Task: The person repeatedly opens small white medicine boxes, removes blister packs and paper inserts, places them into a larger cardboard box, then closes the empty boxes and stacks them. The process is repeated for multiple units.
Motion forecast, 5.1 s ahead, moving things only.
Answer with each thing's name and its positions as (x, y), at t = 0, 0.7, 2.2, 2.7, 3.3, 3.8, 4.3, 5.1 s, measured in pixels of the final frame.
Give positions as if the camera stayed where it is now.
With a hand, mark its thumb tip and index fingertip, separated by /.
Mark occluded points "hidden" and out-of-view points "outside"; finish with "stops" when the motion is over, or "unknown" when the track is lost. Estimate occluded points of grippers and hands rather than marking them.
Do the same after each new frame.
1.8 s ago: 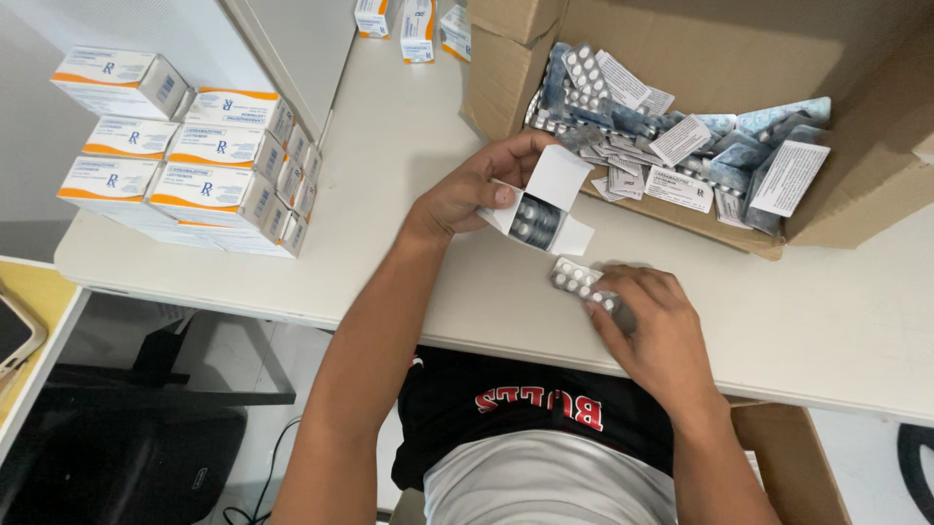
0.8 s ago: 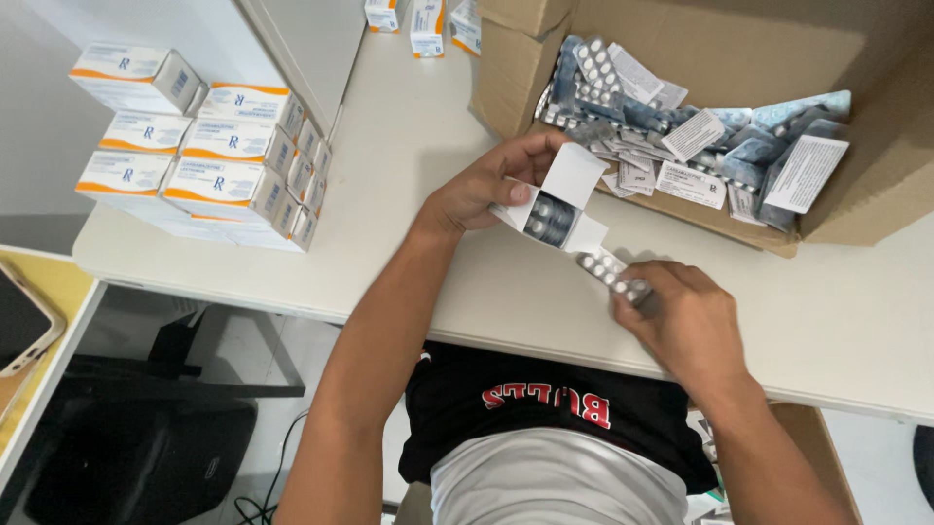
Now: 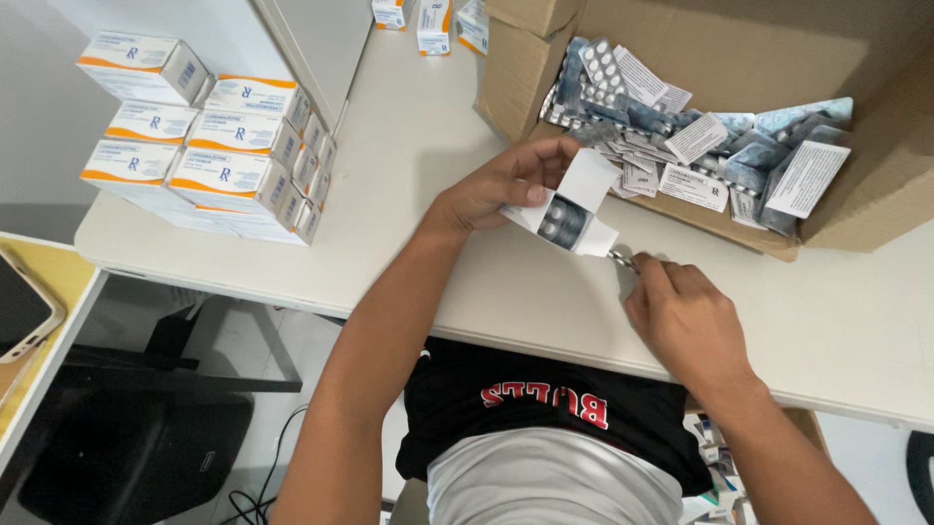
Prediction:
white and orange medicine box: (559, 217) (557, 221) (554, 220) (565, 229) (561, 239) (561, 244) stops
silver blister pack of white pills: (625, 261) (593, 239) hidden hidden hidden hidden hidden hidden
left hand: (545, 201)/(588, 166) (559, 194)/(589, 191) (548, 186)/(587, 184) (555, 208)/(572, 191) (556, 222)/(580, 201) (556, 227)/(585, 206) (553, 236)/(585, 209) (556, 240)/(584, 215)
right hand: (642, 288)/(643, 262) (619, 246)/(615, 241) (639, 223)/(639, 216) (586, 244)/(605, 224) (577, 251)/(604, 241) (576, 252)/(606, 247) (572, 252)/(602, 250) (562, 254)/(593, 249)

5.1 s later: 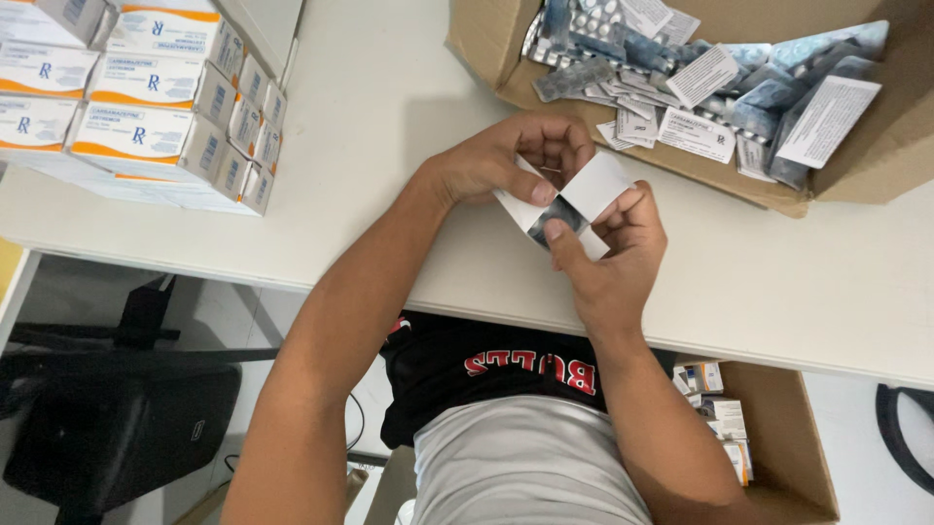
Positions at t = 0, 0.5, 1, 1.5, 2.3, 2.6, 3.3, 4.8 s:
white and orange medicine box: (553, 214) (502, 111) (504, 114) (505, 118) (503, 114) (507, 116) (533, 159) (581, 174)
silver blister pack of white pills: (595, 15) (595, 15) (595, 15) outside outside outside (636, 222) hidden
left hand: (546, 205)/(579, 172) (461, 78)/(534, 21) (463, 84)/(535, 22) (464, 87)/(535, 25) (463, 86)/(535, 27) (466, 89)/(537, 28) (512, 144)/(555, 85) (558, 154)/(591, 101)
right hand: (553, 221)/(590, 213) (645, 12)/outside (611, 20)/(613, 11) (592, 19)/outside outside (678, 27)/outside (624, 237)/(653, 183) (550, 240)/(572, 197)

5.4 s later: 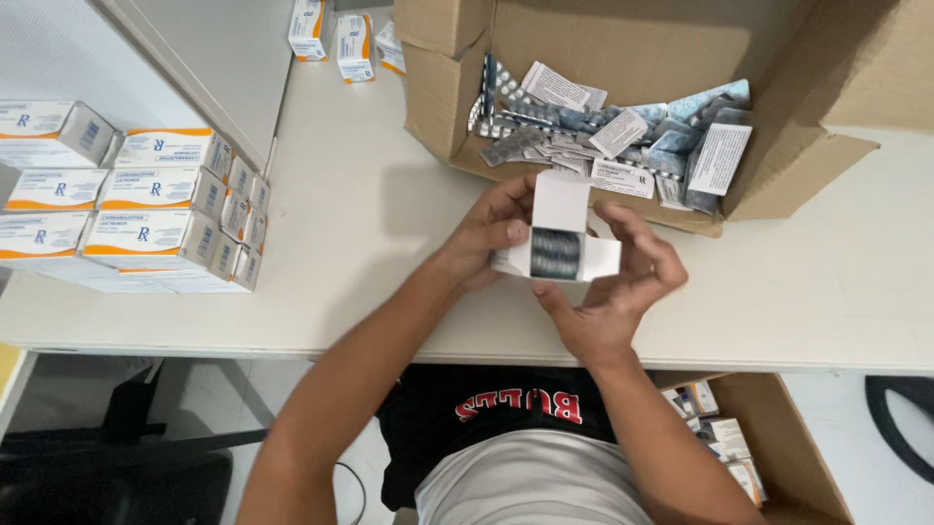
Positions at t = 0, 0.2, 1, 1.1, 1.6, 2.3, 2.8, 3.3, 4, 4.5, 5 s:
white and orange medicine box: (552, 249) (585, 272) (568, 284) (566, 285) (572, 291) (575, 296) (574, 297) (568, 291) (307, 177) (194, 141) (125, 136)
left hand: (528, 234)/(562, 196) (552, 248)/(567, 232) (572, 307)/(564, 282) (568, 308)/(561, 286) (564, 314)/(543, 268) (564, 316)/(564, 291) (561, 310)/(559, 295) (556, 306)/(550, 284) (250, 248)/(155, 181) (80, 202)/(50, 129) (167, 150)/(107, 55)
right hand: (540, 278)/(634, 238) (571, 307)/(639, 257) (571, 313)/(587, 284) (581, 309)/(584, 282) (587, 308)/(586, 281) (595, 306)/(590, 285) (592, 314)/(586, 293) (561, 314)/(567, 287) (301, 231)/(322, 159) (144, 164)/(133, 137) (361, 109)/(366, 99)

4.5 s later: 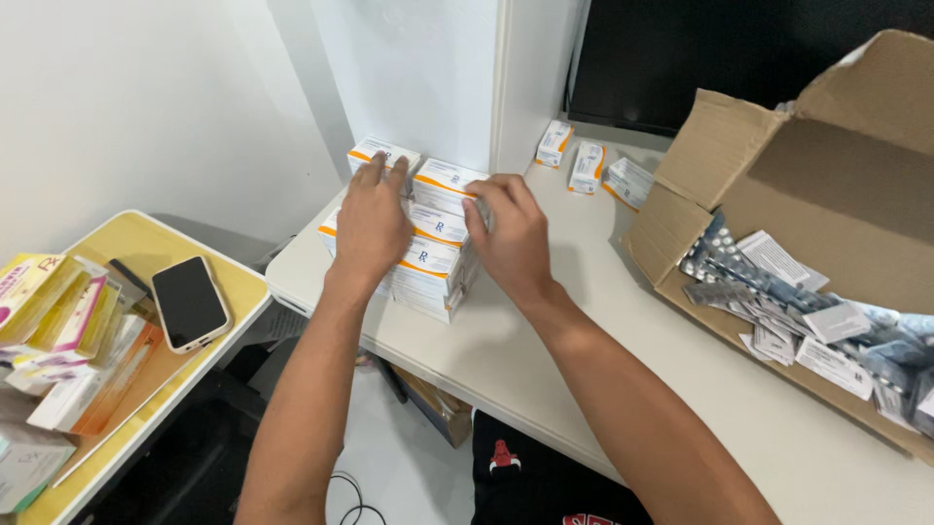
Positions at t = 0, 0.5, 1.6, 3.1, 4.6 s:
white and orange medicine box: (447, 185) (404, 171) stops
white and orange medicine box: (587, 166) (587, 166) (579, 160) (725, 283) (751, 296)
left hand: (387, 209)/(398, 157) (492, 198)/(505, 133) (575, 169)/(543, 124) (703, 301)/(718, 248) (703, 304)/(734, 270)
right hand: (464, 201)/(470, 182) (638, 210)/(644, 203) (751, 258)/(765, 234) (766, 301)/(752, 269) (790, 296)/(790, 268)

